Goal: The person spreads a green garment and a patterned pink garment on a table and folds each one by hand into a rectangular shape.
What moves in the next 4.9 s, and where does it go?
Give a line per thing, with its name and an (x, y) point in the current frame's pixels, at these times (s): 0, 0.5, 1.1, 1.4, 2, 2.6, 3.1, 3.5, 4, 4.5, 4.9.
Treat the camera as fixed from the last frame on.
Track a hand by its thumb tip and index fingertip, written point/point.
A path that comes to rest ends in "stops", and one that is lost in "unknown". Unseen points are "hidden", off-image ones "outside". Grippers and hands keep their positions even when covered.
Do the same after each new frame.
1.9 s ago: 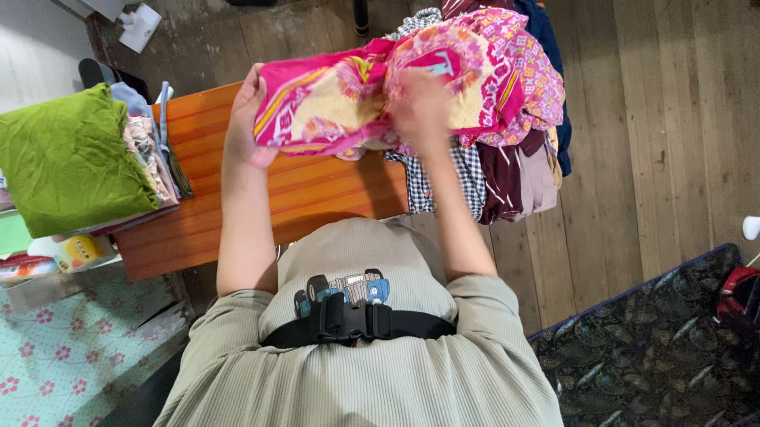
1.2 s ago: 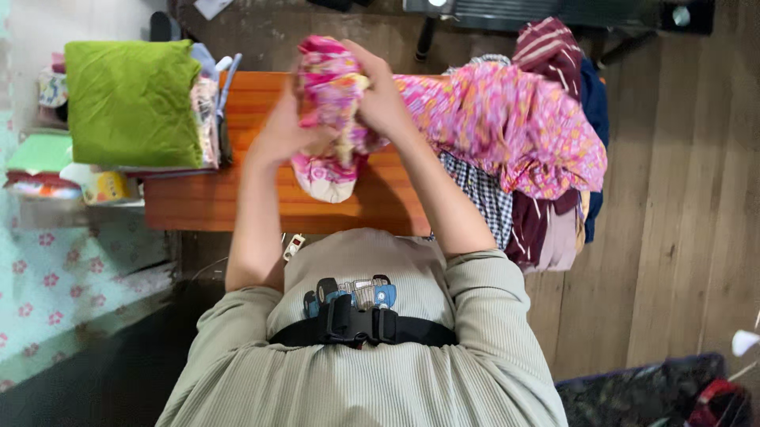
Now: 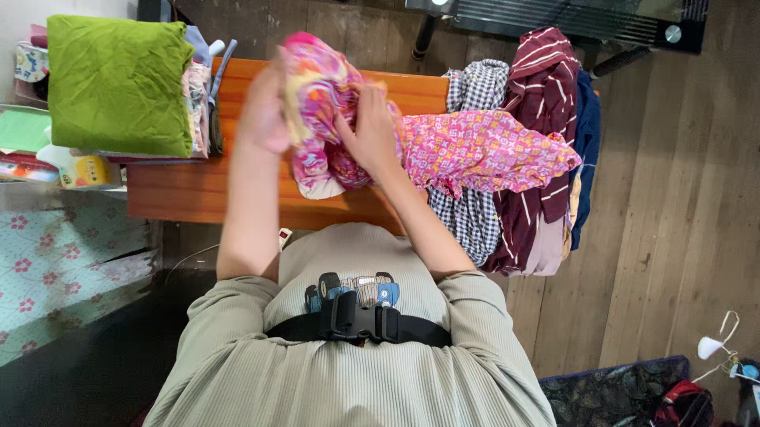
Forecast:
pink patterned garment: (380, 133) (347, 132) (308, 90) (375, 110) (385, 100) (330, 113) (354, 134) (335, 112) (400, 132) (368, 99) (371, 105)
left hand: (278, 52)/(307, 60) (191, 63)/(233, 55) (114, 60)/(122, 42) (355, 111)/(320, 56) (260, 59)/(273, 63) (205, 61)/(251, 53) (288, 110)/(325, 102) (226, 89)/(241, 79) (368, 150)/(365, 109) (324, 66)/(355, 57) (309, 74)/(304, 65)
right hand: (338, 112)/(353, 85) (310, 115)/(319, 77) (418, 63)/(418, 44) (391, 76)/(390, 59) (502, 62)/(517, 51) (359, 147)/(389, 110) (361, 137)/(358, 127) (454, 99)/(451, 94) (441, 95)/(440, 81) (387, 115)/(407, 91) (516, 59)/(514, 60)

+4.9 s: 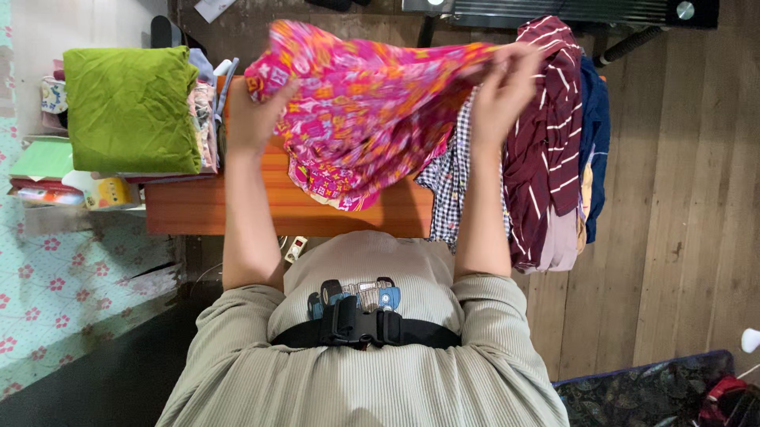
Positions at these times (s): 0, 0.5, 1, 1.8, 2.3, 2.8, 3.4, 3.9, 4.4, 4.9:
pink patterned garment: (356, 109) (348, 105) (338, 112) (359, 117) (383, 124) (355, 111) (345, 107) (350, 130) (310, 116) (313, 96)
left hand: (294, 84)/(289, 76) (262, 71)/(307, 61) (251, 78)/(289, 63) (195, 85)/(187, 67) (350, 150)/(346, 121) (309, 67)/(339, 65) (328, 102)/(334, 78) (312, 132)/(326, 106) (186, 97)/(230, 69) (176, 89)/(213, 68)
right hand: (496, 52)/(494, 53) (351, 133)/(352, 125) (364, 149)/(358, 141) (550, 52)/(543, 80) (508, 40)/(492, 58) (438, 76)/(434, 73) (389, 107)/(383, 86) (393, 93)/(397, 86) (383, 126)/(392, 106) (389, 99)/(380, 99)

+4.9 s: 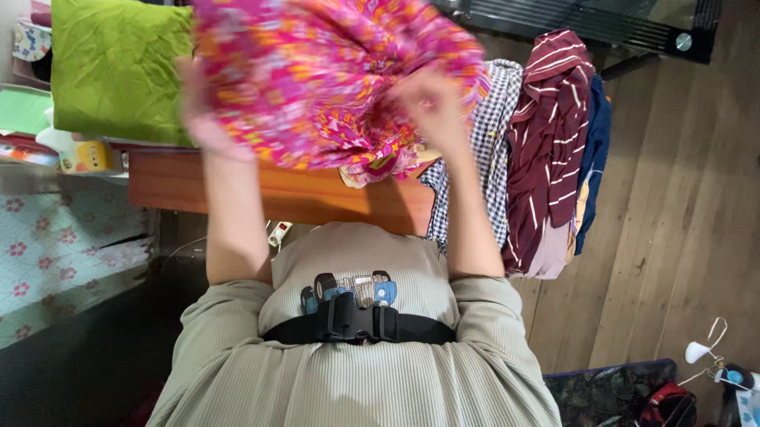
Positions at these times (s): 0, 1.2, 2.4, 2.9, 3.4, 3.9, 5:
pink patterned garment: (332, 83) (365, 104) (345, 108) (339, 104) (342, 108) (309, 95) (366, 118)
left hand: (188, 57)/(232, 39) (301, 148)/(295, 124) (296, 96)/(295, 87) (275, 91)/(271, 89) (241, 111)/(235, 104) (82, 71)/(67, 76) (196, 78)/(180, 86)
right hand: (407, 95)/(398, 94) (304, 144)/(294, 129) (416, 91)/(413, 91) (368, 115)/(370, 114) (337, 109)/(335, 77) (517, 62)/(514, 38) (487, 128)/(489, 135)

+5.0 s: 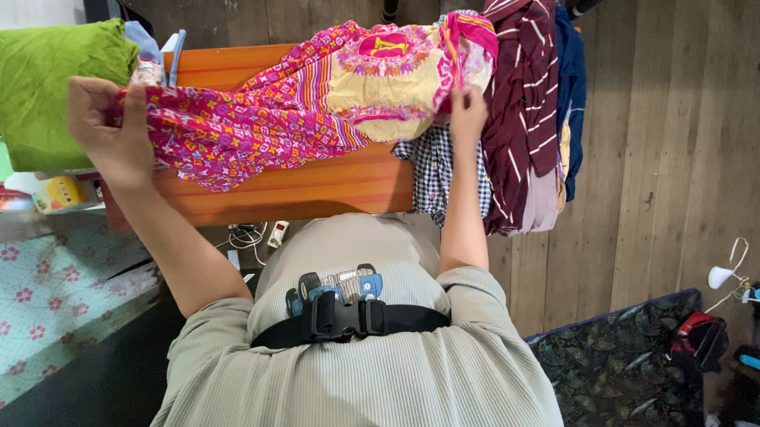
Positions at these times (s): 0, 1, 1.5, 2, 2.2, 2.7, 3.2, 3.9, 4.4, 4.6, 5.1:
pink patterned garment: (323, 104) (362, 124) (387, 25) outside (436, 49) (415, 114) (413, 101) (387, 110) (308, 132) (325, 134) (336, 138)
left hand: (134, 98)/(120, 109) (206, 131)/(196, 116) outside outside (116, 22)/outside (245, 165)/(247, 154) (310, 129)/(304, 116) (239, 118)/(231, 109) (122, 211)/(109, 195) (113, 262)/(104, 244) (193, 147)/(168, 131)
right hand: (455, 90)/(459, 97) (517, 172)/(523, 161) outside outside (688, 151)/(673, 145) (602, 192)/(607, 192) (327, 160)/(326, 108) (331, 193)/(328, 191) (322, 212)/(308, 207) (331, 233)/(320, 220) (265, 136)/(265, 135)

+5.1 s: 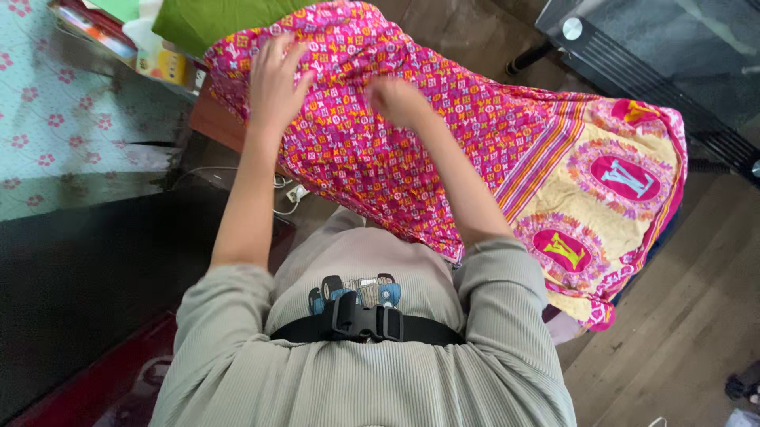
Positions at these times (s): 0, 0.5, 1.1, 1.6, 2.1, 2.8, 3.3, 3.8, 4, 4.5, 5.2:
pink patterned garment: (439, 148) (470, 142) (457, 155) (415, 110) (433, 129) (452, 144) (481, 181) (501, 198) (510, 203) (490, 170) (421, 107)
left hand: (314, 72)/(305, 45) (305, 90)/(313, 71) (286, 126)/(279, 101) (199, 100)/(176, 81) (269, 79)/(255, 58) (437, 140)/(441, 105) (552, 256)/(566, 249) (577, 330)/(603, 305) (553, 294)/(578, 287) (427, 213)/(439, 202) (411, 86)/(412, 81)
right hand: (377, 103)/(376, 102) (305, 37)/(317, 66) (421, 65)/(436, 39) unknown

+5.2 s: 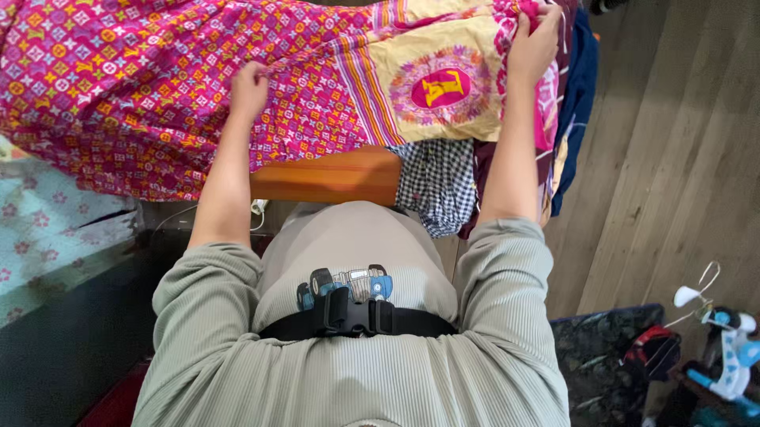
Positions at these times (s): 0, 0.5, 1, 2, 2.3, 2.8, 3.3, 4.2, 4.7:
pink patterned garment: (279, 89) (300, 90) (287, 83) (307, 84) (303, 75) (332, 68) (307, 73) (296, 66) (288, 65)
left hand: (265, 72)/(265, 66) (284, 110)/(277, 97) (179, 180)/(175, 177) (78, 53)/(59, 35) (236, 138)/(216, 143) (326, 130)/(320, 148) (404, 71)/(406, 53) (364, 87)/(355, 53) (258, 108)/(230, 115)
right hand: (518, 15)/(533, 16) (295, 102)/(284, 89) (311, 87)/(308, 84) (349, 46)/(354, 25) (437, 104)/(428, 118) (515, 58)/(519, 47) (491, 21)/(489, 13) (470, 63)/(486, 41) (417, 122)/(415, 121)

